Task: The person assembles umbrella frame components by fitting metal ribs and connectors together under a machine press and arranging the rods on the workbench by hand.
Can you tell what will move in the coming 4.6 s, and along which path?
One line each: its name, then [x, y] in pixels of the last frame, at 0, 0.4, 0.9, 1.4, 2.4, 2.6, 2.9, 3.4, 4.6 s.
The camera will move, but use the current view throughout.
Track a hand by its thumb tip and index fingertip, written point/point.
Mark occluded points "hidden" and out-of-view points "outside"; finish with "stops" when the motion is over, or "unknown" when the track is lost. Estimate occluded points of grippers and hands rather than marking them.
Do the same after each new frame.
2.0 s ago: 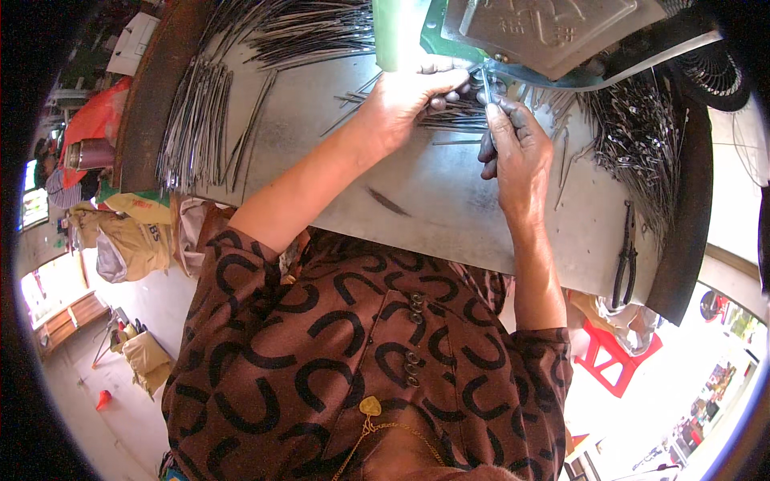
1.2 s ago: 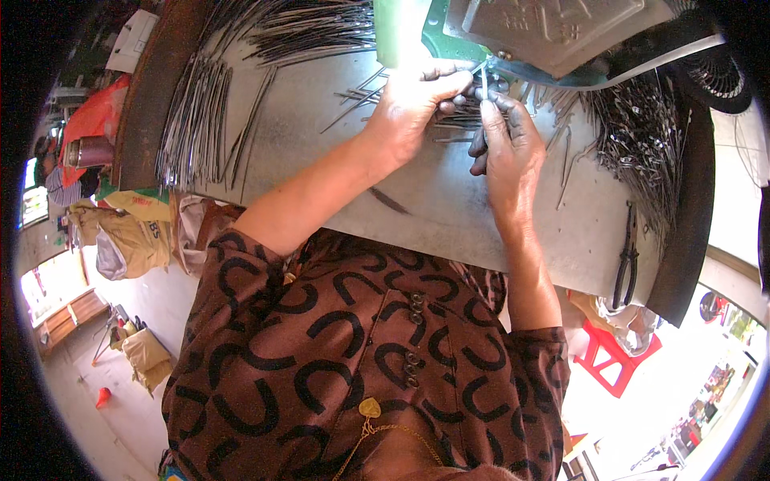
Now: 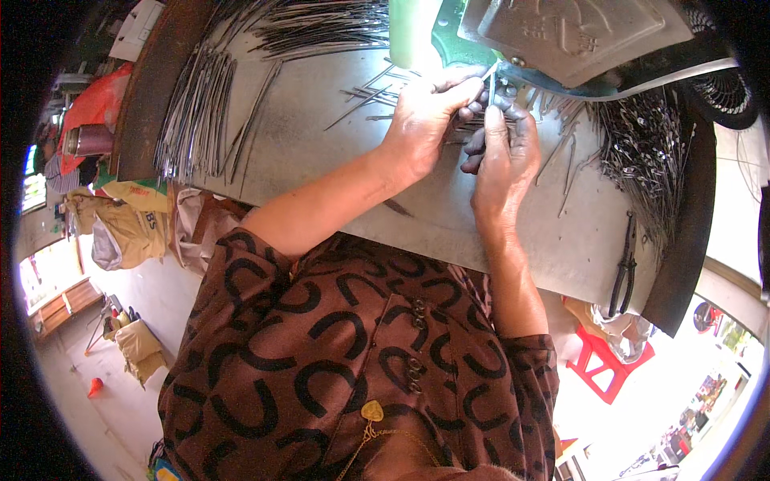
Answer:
short metal channel strut: [492, 94] [491, 92] [496, 94] [483, 148] [487, 118] [489, 114] [490, 116] [486, 114] [483, 114]
thin metal link rod: [482, 77] [479, 81] [485, 75] [460, 142] hidden hidden hidden hidden hidden
short metal channel strut: hidden hidden hidden [509, 149] [514, 102] [511, 103] [514, 103] [509, 100] [507, 103]
left hand: [478, 88]/[489, 81] [471, 86]/[478, 74] [474, 84]/[473, 75] [422, 91]/[425, 75] [477, 83]/[480, 82] [478, 86]/[481, 79] [480, 87]/[484, 76] [479, 85]/[487, 74] [476, 91]/[480, 80]
right hand: [493, 113]/[490, 108] [496, 111]/[490, 109] [502, 115]/[490, 113] [517, 155]/[512, 147] [500, 99]/[490, 108] [503, 96]/[492, 104] [506, 95]/[493, 103] [501, 94]/[489, 101] [490, 107]/[484, 111]

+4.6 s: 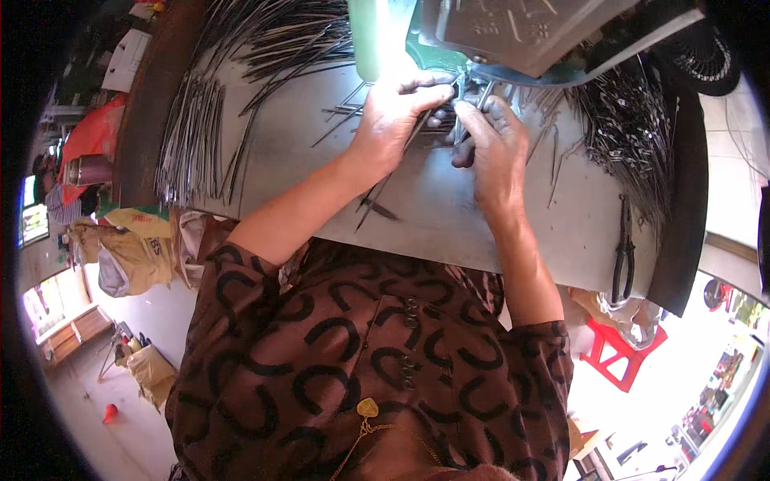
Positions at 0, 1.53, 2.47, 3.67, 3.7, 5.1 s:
short metal channel strut: [460, 114] [463, 113] [463, 99] [458, 102] [457, 100] hidden
long dark umbrella rib: [405, 149] [409, 151] [445, 151] [432, 144] [433, 146] hidden
short metal channel strut: [482, 101] [482, 98] [483, 107] [482, 101] [479, 102] [510, 102]
left hand: [451, 92]/[455, 82] [454, 84]/[459, 78] [452, 84]/[455, 74] [446, 116]/[449, 97] [444, 122]/[448, 97] [420, 66]/[422, 64]
right hand: [466, 107]/[461, 111] [470, 92]/[463, 97] [468, 112]/[464, 117] [470, 106]/[460, 110] [467, 109]/[458, 111] [517, 98]/[505, 91]

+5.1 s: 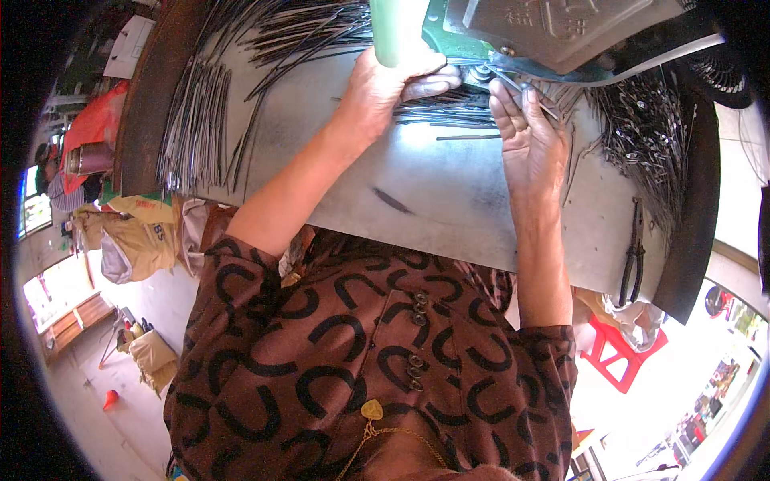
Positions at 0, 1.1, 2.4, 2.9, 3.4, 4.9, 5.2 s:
short metal channel strut: hidden [412, 69] hidden hidden [448, 90] [453, 74] [455, 74]
long dark umbrella rib: hidden [396, 125] [423, 136] [421, 136] [459, 159] [465, 144] [476, 148]
left hand: [437, 55]/[439, 52] [420, 44]/[428, 50] [471, 77]/[472, 66] [472, 75]/[476, 66] [468, 102]/[471, 90] [480, 82]/[470, 73] [482, 83]/[472, 75]
right hand: [537, 93]/[525, 85] [621, 174]/[630, 167] [490, 81]/[484, 83] [492, 81]/[483, 82] [493, 102]/[484, 107] [496, 89]/[484, 89] [496, 89]/[484, 88]

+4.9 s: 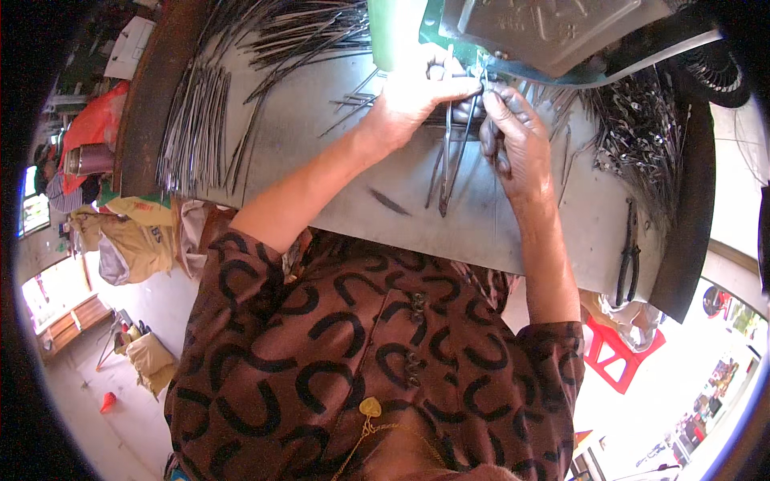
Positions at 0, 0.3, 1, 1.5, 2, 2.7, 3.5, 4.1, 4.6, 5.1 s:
long dark umbrella rib: [461, 147] [472, 151] [464, 147] [470, 148] [459, 158] [254, 119] stops
short metal channel strut: hidden hidden hidden hidden hidden [555, 190] [529, 179] [478, 96] [483, 87] [484, 90]
thin metal link rod: hidden hidden hidden hidden hidden hidden [434, 94] [466, 67] stops
left hand: [475, 86]/[466, 78] [477, 88]/[468, 80] [472, 88]/[465, 78] [475, 88]/[467, 79] [466, 83]/[467, 75] [439, 136]/[437, 118] [444, 108]/[448, 99] [459, 76]/[469, 66] [459, 73]/[463, 80] [456, 73]/[466, 71]
right hand: [491, 93]/[480, 93] [491, 93]/[480, 92] [493, 95]/[480, 93] [492, 96]/[478, 96] [482, 96]/[463, 102] [582, 190]/[573, 165] [550, 198]/[550, 189] [482, 104]/[486, 97] [484, 105]/[488, 92] [486, 106]/[490, 90]

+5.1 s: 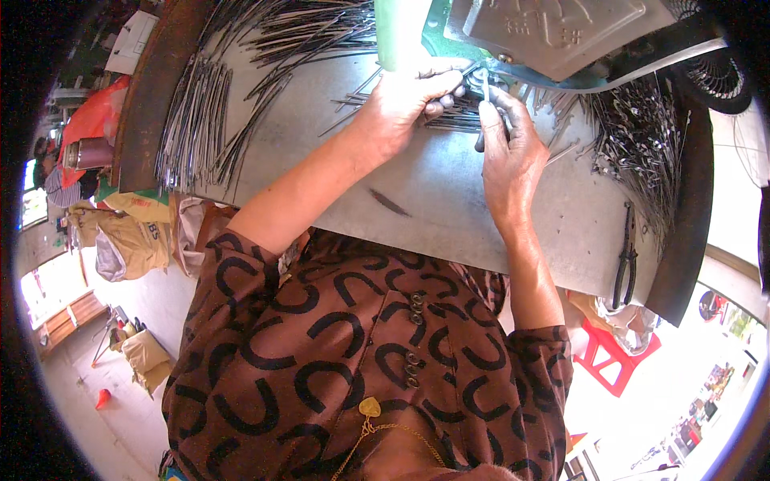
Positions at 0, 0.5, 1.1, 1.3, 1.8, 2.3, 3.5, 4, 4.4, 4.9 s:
short metal channel strut: [486, 93] [485, 92] [483, 91] [483, 92] [486, 88] [479, 138] hidden hidden hidden hidden
thin metal link rod: [466, 71] [468, 74] [470, 76] [474, 77] [469, 71] [442, 126] hidden hidden hidden hidden
bunch of assembled umbrella ribs: [241, 138] [241, 138] [241, 138] [241, 138] [241, 138] [241, 138] [200, 120] hidden hidden hidden
left hand: [459, 75]/[468, 73] [461, 80]/[470, 76] [463, 81]/[474, 74] [465, 85]/[476, 77] [463, 85]/[464, 76] [426, 119]/[438, 116] [229, 115]/[212, 93] [298, 131]/[291, 108] [301, 132]/[299, 112] [303, 139]/[298, 116]
right hand: [487, 109]/[492, 92] [486, 107]/[490, 94] [485, 106]/[488, 90] [483, 107]/[485, 98] [490, 106]/[486, 94] [486, 161]/[484, 133] [500, 309]/[517, 273] [498, 278]/[495, 271] [494, 275]/[486, 269] [502, 255]/[497, 254]

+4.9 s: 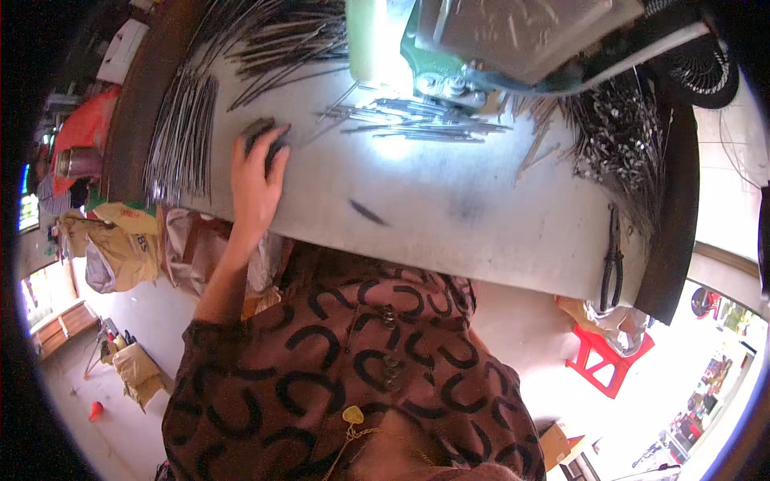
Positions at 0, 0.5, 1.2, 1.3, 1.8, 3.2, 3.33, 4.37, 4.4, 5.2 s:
short metal channel strut: hidden hidden [518, 280] [516, 281] [477, 206] [457, 134] [460, 129] [450, 120] [450, 119] [458, 119]
long dark umbrella rib: hidden hidden hidden hidden hidden [381, 158] [380, 158] [387, 159] [388, 159] [418, 168]
short metal channel strut: hidden hidden hidden hidden [501, 202] [487, 111] [484, 110] [474, 102] stops
left hand: [283, 153]/[278, 131] [285, 145]/[277, 121] [349, 80]/[345, 69] [351, 82]/[352, 70] [365, 54]/[358, 45] [434, 85]/[438, 82] [438, 86]/[441, 80] [441, 89]/[449, 84] [443, 91]/[450, 86] [434, 98]/[439, 94]
right hand: [488, 262]/[484, 261] [488, 262]/[490, 265] [513, 287]/[517, 282] [512, 285]/[518, 276] [478, 216]/[472, 208] [461, 115]/[461, 121] [469, 108]/[465, 116] [459, 94]/[453, 102] stops

